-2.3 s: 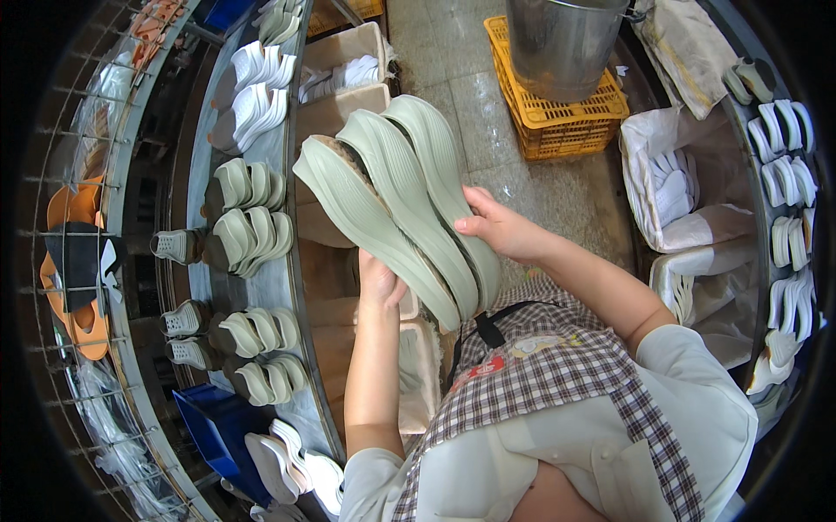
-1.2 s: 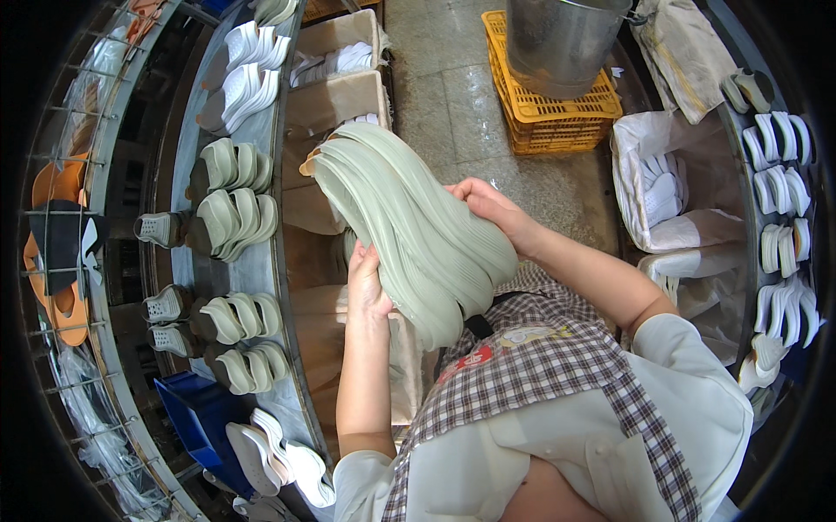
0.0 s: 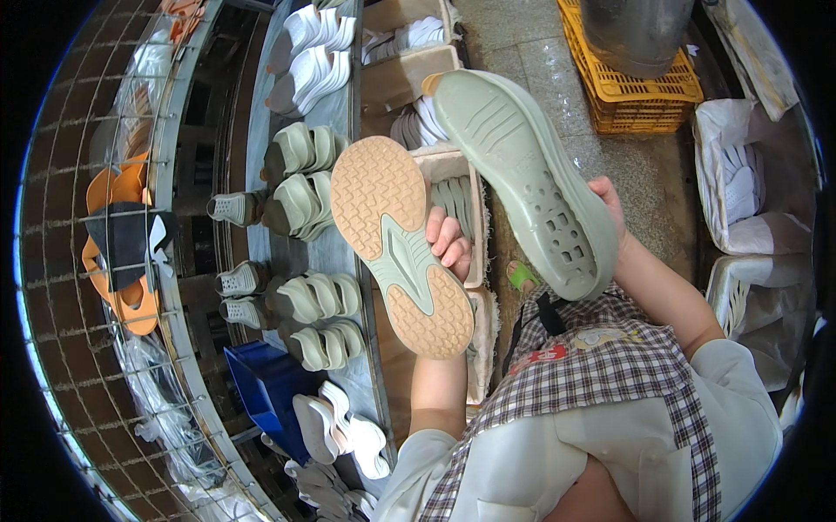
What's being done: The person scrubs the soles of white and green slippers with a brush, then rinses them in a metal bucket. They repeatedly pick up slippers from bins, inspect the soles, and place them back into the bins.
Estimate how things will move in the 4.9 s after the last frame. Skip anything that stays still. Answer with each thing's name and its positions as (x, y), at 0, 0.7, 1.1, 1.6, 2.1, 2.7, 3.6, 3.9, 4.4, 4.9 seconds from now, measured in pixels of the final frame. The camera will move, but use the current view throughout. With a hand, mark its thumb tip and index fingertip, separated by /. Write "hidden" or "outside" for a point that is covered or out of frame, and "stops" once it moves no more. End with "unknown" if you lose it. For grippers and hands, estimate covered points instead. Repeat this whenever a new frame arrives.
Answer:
stack of green soles with tan treads: (520, 183) (503, 192) (484, 198) (411, 175) (420, 172) (530, 190) (553, 243) (592, 298) (522, 269) (384, 221)
small stack of pale green soles: (295, 147) (295, 147) (295, 147) (295, 147) (295, 147) (308, 144) (535, 260) (584, 319) (521, 292) (373, 221)
left hand: (400, 231)/(423, 196) (407, 214)/(429, 184) (468, 178)/(451, 162) (420, 170)/(449, 143) (439, 172)/(446, 148) (335, 139)/(287, 108) (527, 293)/(490, 213) (508, 310)/(522, 256) (468, 321)/(447, 299) (380, 245)/(358, 248)
right hand: (586, 186)/(537, 179) (563, 196)/(519, 174) (535, 189)/(503, 173) (489, 255)/(473, 188) (491, 252)/(497, 160) (556, 180)/(534, 173) (567, 199)/(547, 212) (567, 258)/(564, 281) (545, 192)/(547, 190) (476, 210)/(473, 199)

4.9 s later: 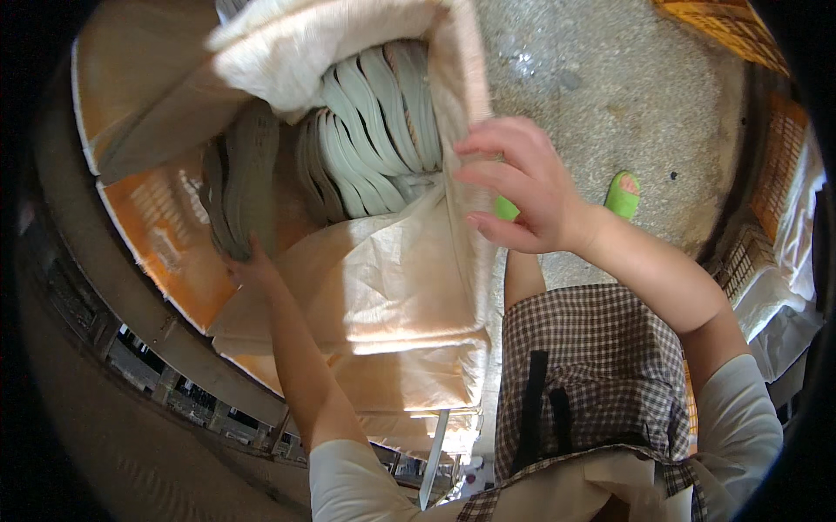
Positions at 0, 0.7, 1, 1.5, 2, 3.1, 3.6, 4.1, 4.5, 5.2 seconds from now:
stack of green soles with tan treads: (243, 180) (261, 141) (270, 154) stops
stack of green soles with round holes: (48, 375) (48, 375) (48, 375) (48, 375) (55, 338) hidden hidden hidden hidden hidden
small stack of pale green soles: (225, 189) (238, 144) (238, 152) hidden hidden hidden hidden hidden hidden hidden
left hand: (252, 231)/(219, 249) (299, 177)/(263, 188) (324, 191)/(284, 196) unknown
right hand: (478, 210)/(468, 175) (489, 184)/(488, 151) (454, 183)/(445, 140) (619, 333)/(617, 312) (694, 329)/(700, 314) unknown

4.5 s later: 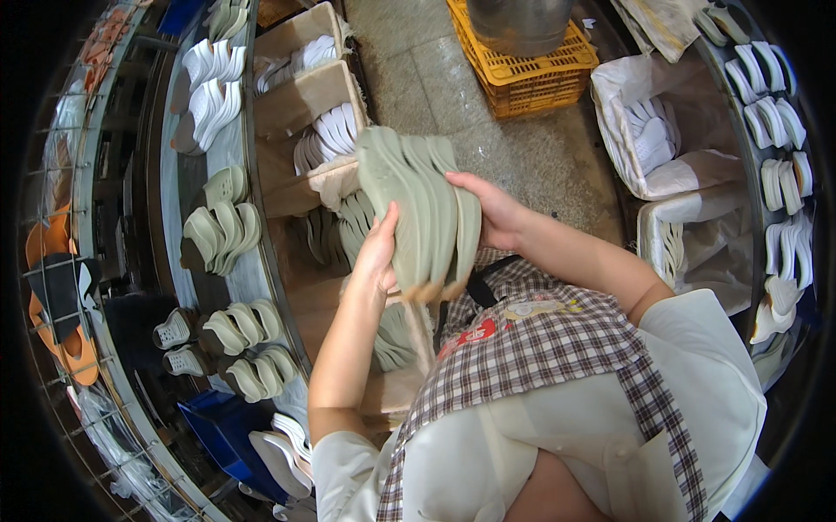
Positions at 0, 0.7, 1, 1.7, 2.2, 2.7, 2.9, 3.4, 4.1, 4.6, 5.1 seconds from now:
stack of green soles with round holes: (418, 213) (363, 172) (355, 157) (378, 190) (384, 190) (379, 188) (385, 211) (369, 198) (441, 182) (432, 171) (365, 213)
small stack of pale green soles: (212, 236) (212, 236) (212, 236) (212, 236) (212, 236) (212, 236) (212, 236) (212, 236) (206, 243) (364, 256) (285, 271)
left hand: (393, 201)/(408, 203) (355, 208)/(367, 179) (360, 203)/(352, 174) (347, 214)/(372, 187) (344, 210)/(374, 186) (349, 204)/(382, 176) (370, 198)/(383, 191) (251, 242)/(253, 241) (197, 263)/(212, 261) (355, 274)/(359, 265) (288, 270)/(267, 276)
right hand: (449, 170)/(426, 191) (430, 199)/(415, 148) (440, 207)/(416, 145) (448, 180)/(418, 146) (459, 178)/(405, 156) (462, 188)/(414, 162) (426, 200)/(410, 182) (412, 177)/(379, 205) (494, 182)/(456, 196) (491, 188)/(464, 208) (416, 250)/(397, 260)

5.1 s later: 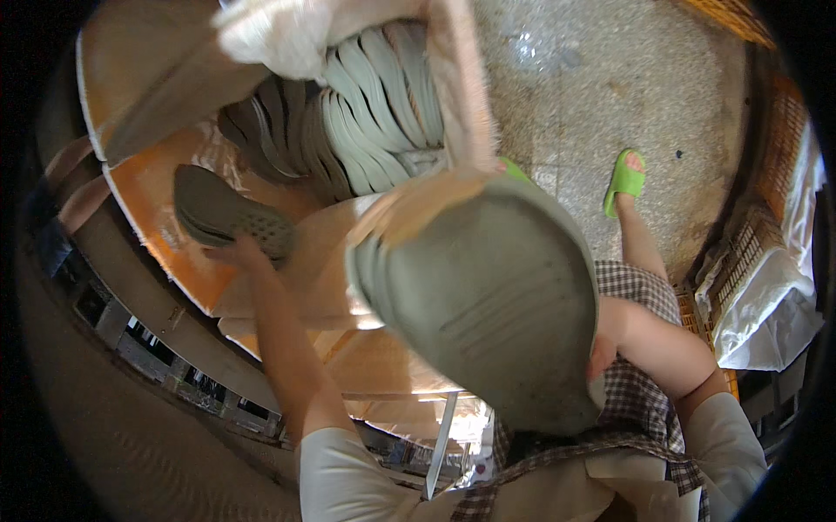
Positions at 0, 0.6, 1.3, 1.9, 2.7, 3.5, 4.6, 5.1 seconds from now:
stack of green soles with round holes: (483, 300) (400, 231) (214, 231) (245, 185) (238, 181) (206, 273) hidden hidden
small stack of pale green soles: (232, 215) (251, 165) (267, 185) (267, 185) (267, 185) (267, 185) hidden hidden
stack of green soles with square holes: hidden hidden hidden hidden hidden hidden (130, 408) (124, 472)
left hand: (234, 224)/(204, 241) (249, 171)/(225, 182) (211, 232)/(176, 262) (243, 192)/(210, 208) (249, 186)/(210, 192) (553, 378)/(558, 351) (134, 364)/(138, 346) (127, 423)/(119, 407)
right hand: (600, 396)/(508, 316) (497, 354)/(418, 275) (457, 214)/(434, 161) (484, 189)/(465, 163) (487, 185)/(474, 160) (598, 279)/(591, 266) (656, 359)/(661, 347) (627, 409)/(634, 392)

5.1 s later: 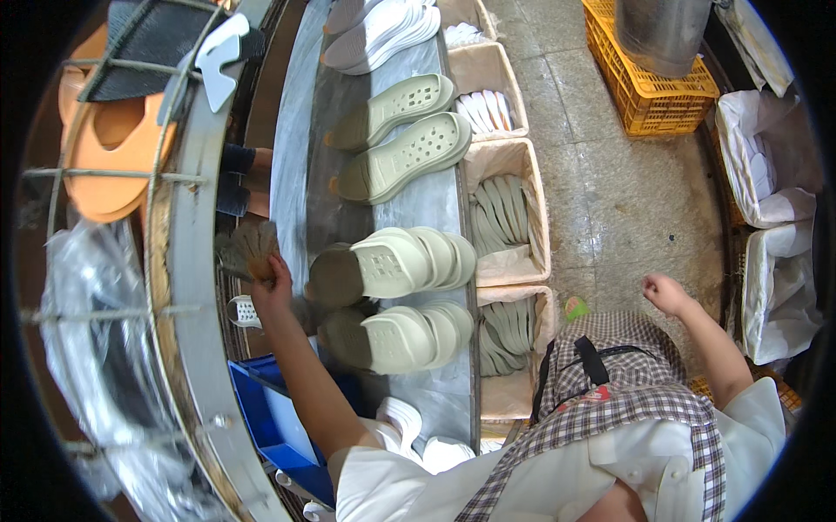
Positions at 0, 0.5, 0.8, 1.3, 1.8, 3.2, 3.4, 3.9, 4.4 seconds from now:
stack of green soles with square holes: (248, 251) (586, 262) (695, 319) (651, 359) (648, 357) (663, 360) (688, 343) (674, 368) (700, 348)
left hand: (256, 267)/(265, 255) (547, 429)/(571, 388) (677, 419)/(640, 357) (635, 342)/(628, 326) (632, 344)/(628, 330) (644, 352)/(651, 328) (617, 388)/(641, 353) (631, 396)/(657, 370) (613, 410)/(629, 408)
right hand: (646, 293)/(646, 287) (696, 281)/(632, 234) (738, 343)/(709, 273) (689, 331)/(648, 357) (684, 330)/(646, 356) (705, 356)/(699, 335) (744, 337)/(715, 303) (711, 362)/(682, 319) (725, 345)/(696, 314)

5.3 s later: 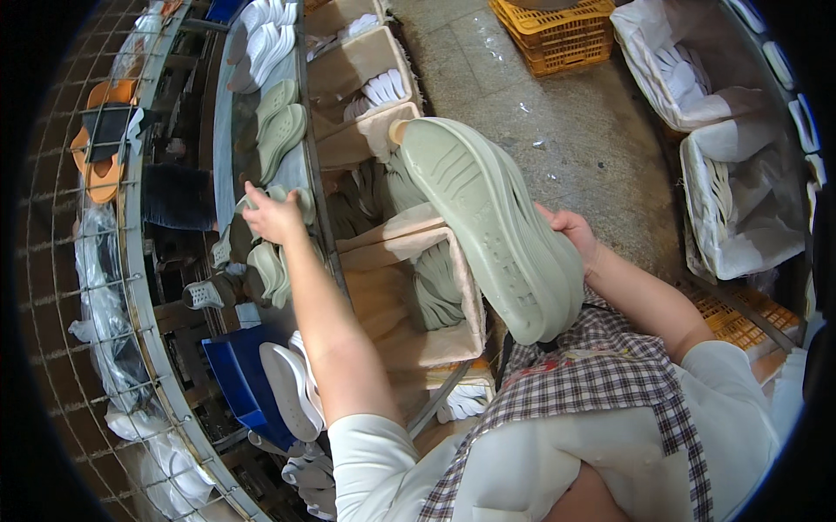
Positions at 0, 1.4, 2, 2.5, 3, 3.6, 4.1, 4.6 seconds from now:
stack of green soles with square holes: (494, 228) (572, 328) (417, 318) (388, 297) (392, 292) (399, 288) stops
small stack of pale green soles: (272, 206) (559, 350) (417, 323) (374, 298) (377, 290) (383, 263) hidden hidden
left hand: (292, 194)/(245, 183) (488, 346)/(505, 295) (434, 364)/(415, 363) (387, 310)/(368, 308) (399, 299)/(379, 303) (462, 288)/(444, 279) (203, 309)/(202, 304) (229, 296)/(238, 291)
right hand: (553, 226)/(510, 202) (556, 289)/(542, 301) (504, 248)/(504, 255) (456, 262)/(452, 253) (456, 247)/(456, 240) (473, 269)/(467, 261) (619, 274)/(619, 265) (602, 281)/(604, 276)

